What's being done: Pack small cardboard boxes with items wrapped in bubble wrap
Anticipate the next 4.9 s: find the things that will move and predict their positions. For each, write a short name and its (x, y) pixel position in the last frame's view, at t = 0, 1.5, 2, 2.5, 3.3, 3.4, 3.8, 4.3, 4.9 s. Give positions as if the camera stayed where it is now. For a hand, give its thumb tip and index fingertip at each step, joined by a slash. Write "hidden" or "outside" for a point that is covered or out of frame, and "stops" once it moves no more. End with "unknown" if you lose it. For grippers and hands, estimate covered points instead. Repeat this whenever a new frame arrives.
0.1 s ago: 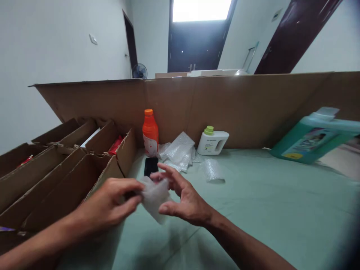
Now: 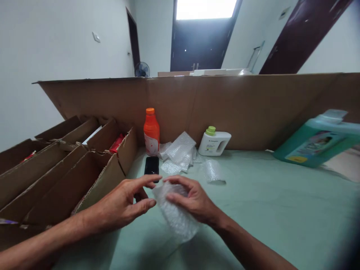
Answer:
small cardboard box with red packets: (79, 191) (79, 191) (79, 191) (79, 191) (79, 191) (79, 191) (79, 191) (79, 191) (91, 186)
clear bubble wrap piece: (176, 212) (200, 165) (201, 168) (201, 168) (202, 170) (197, 167) (196, 164) (191, 163) (191, 163)
square bubble wrap piece: hidden hidden (186, 140) (210, 159) (207, 158) (200, 155) (200, 153) (197, 151) (197, 151)
right hand: (169, 189)/(165, 174) (190, 175)/(189, 169) (191, 179)/(188, 176) (189, 182)/(188, 182) (205, 172)/(208, 158) (197, 170)/(198, 155) (196, 166)/(198, 153) (201, 164)/(199, 157) (184, 182)/(181, 176)

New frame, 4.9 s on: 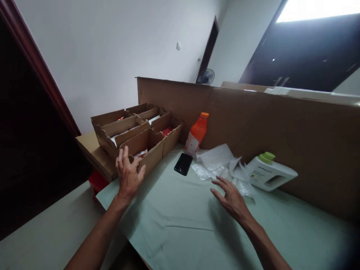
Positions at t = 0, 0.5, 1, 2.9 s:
small cardboard box with red packets: (142, 152) (142, 180) (150, 184) (223, 212)
left hand: (143, 165)/(142, 159) (112, 189)/(101, 176) (138, 201)/(136, 187) (199, 216)/(194, 202)
right hand: (212, 188)/(211, 183) (182, 199)/(180, 183) (179, 217)/(179, 190) outside/(283, 257)

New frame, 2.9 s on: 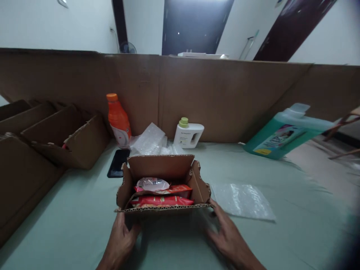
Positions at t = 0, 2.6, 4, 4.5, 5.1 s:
small cardboard box with red packets: (163, 187) (163, 174) stops
long bubble wrap sheet: (243, 201) (239, 200) (208, 220) (203, 219) (206, 222)
left hand: (137, 214)/(133, 199) outside unknown
right hand: (205, 221)/(204, 198) (219, 206)/(217, 194) (198, 242)/(196, 223) (191, 242)/(191, 223) (193, 244)/(192, 228)

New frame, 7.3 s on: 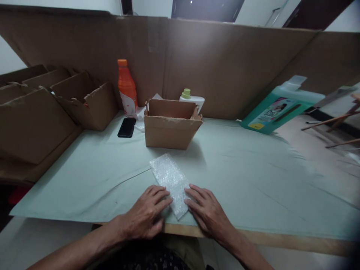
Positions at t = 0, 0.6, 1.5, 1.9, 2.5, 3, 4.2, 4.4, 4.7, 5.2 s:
small cardboard box with red packets: (171, 125) (171, 125) (171, 125) (171, 125) (171, 125) (177, 121) (173, 117) (172, 119) (173, 126) (142, 136)
long bubble wrap sheet: (172, 184) (167, 189) (163, 183) (164, 192) (186, 182) (188, 108) (183, 124) stops
left hand: (158, 221)/(173, 203) (154, 202)/(158, 187) (156, 180)/(158, 171) (157, 192)/(150, 169) (182, 190)/(190, 162) (157, 130)/(166, 129) (156, 128)/(165, 123) (147, 135)/(143, 117) (157, 139)/(153, 128) (129, 156)/(123, 148)
right hand: (193, 206)/(182, 203) (177, 202)/(174, 182) (172, 196)/(167, 184) (170, 202)/(166, 186) (187, 193)/(176, 171) (189, 109)/(185, 105) (189, 121)/(183, 121) (216, 108)/(208, 107) (191, 143)/(186, 134) (172, 157)/(168, 144)

